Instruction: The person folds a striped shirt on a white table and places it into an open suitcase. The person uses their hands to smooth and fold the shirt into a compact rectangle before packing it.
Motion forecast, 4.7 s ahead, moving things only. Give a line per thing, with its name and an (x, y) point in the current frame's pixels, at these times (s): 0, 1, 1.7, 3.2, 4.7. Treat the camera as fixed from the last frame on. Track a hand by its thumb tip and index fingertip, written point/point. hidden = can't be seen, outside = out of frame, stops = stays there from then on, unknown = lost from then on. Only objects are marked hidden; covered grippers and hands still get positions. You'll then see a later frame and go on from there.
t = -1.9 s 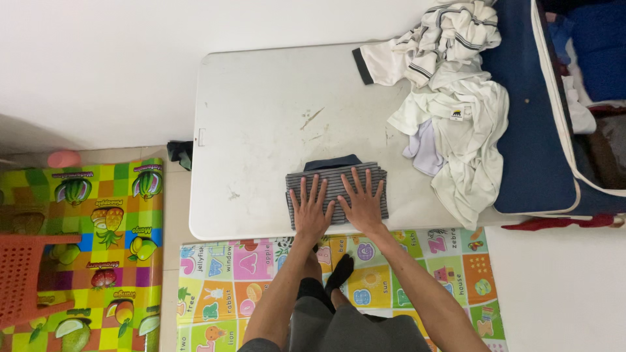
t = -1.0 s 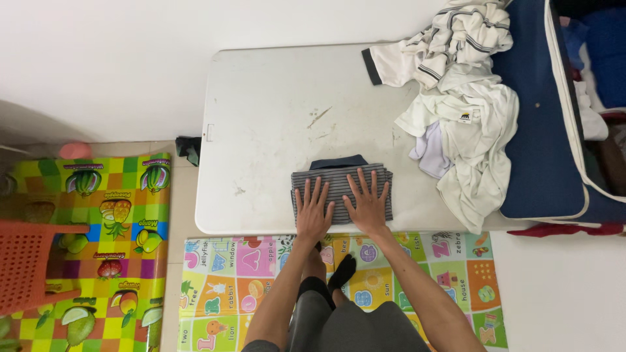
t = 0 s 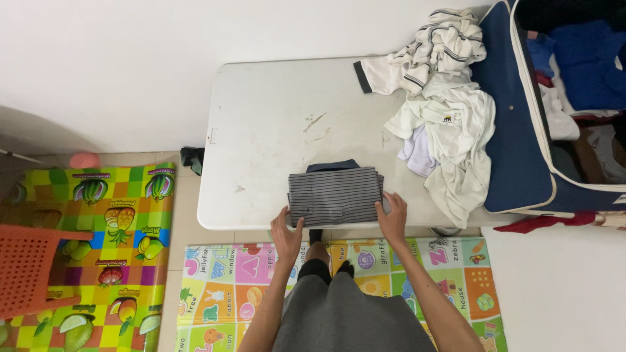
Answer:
gray striped shirt with navy collar: (335, 196) (339, 175) (337, 179) (340, 174) (339, 186)
left hand: (302, 220)/(286, 207) (304, 185)/(292, 166) (331, 175)/(328, 149) (303, 195)/(293, 189) (305, 191)/(295, 185)
right hand: (377, 204)/(384, 193) (379, 166)/(388, 156) (349, 173)/(348, 148) (375, 191)/(384, 178) (376, 184)/(383, 174)

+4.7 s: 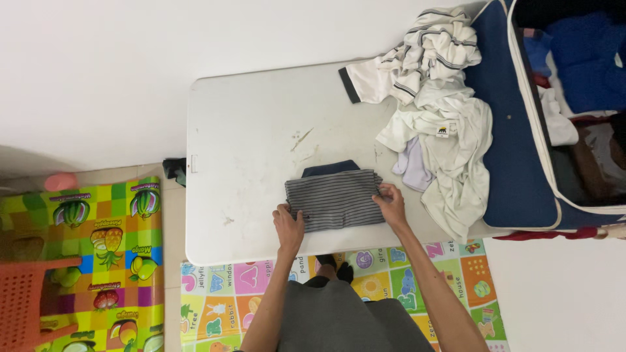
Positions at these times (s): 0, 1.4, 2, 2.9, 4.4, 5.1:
gray striped shirt with navy collar: (335, 198) (346, 192) (406, 154) (546, 126) (547, 135) (590, 90)
left hand: (301, 212)/(289, 206) (304, 191)/(304, 186) (367, 155)/(350, 144) (503, 126)/(488, 100) (532, 129)/(505, 111) (560, 67)/(559, 40)
right hand: (373, 198)/(379, 187) (385, 171)/(385, 167) (457, 122)/(447, 127) outside/(613, 111) (588, 125)/(580, 126) outside/(622, 93)

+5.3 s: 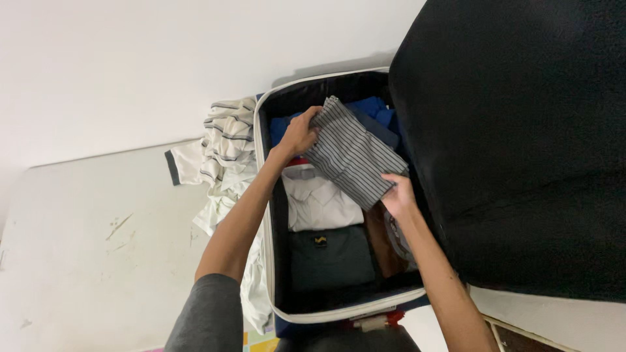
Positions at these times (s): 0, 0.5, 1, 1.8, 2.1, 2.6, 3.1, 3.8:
gray striped shirt with navy collar: (353, 153) (365, 143) (372, 143) (362, 139) stops
left hand: (315, 130)/(321, 108) (347, 99)/(351, 88) (357, 117)/(360, 86) (354, 132)/(348, 112) (354, 133)/(348, 111) (352, 132)/(346, 113) (355, 173)/(339, 154) (317, 191)/(314, 177)
right hand: (384, 173)/(380, 164) (389, 173)/(400, 159) (395, 178)/(408, 167) (367, 138)/(366, 116) (364, 133)/(368, 114) (364, 127)/(363, 105) (366, 155)/(372, 136) (367, 166)/(379, 144)

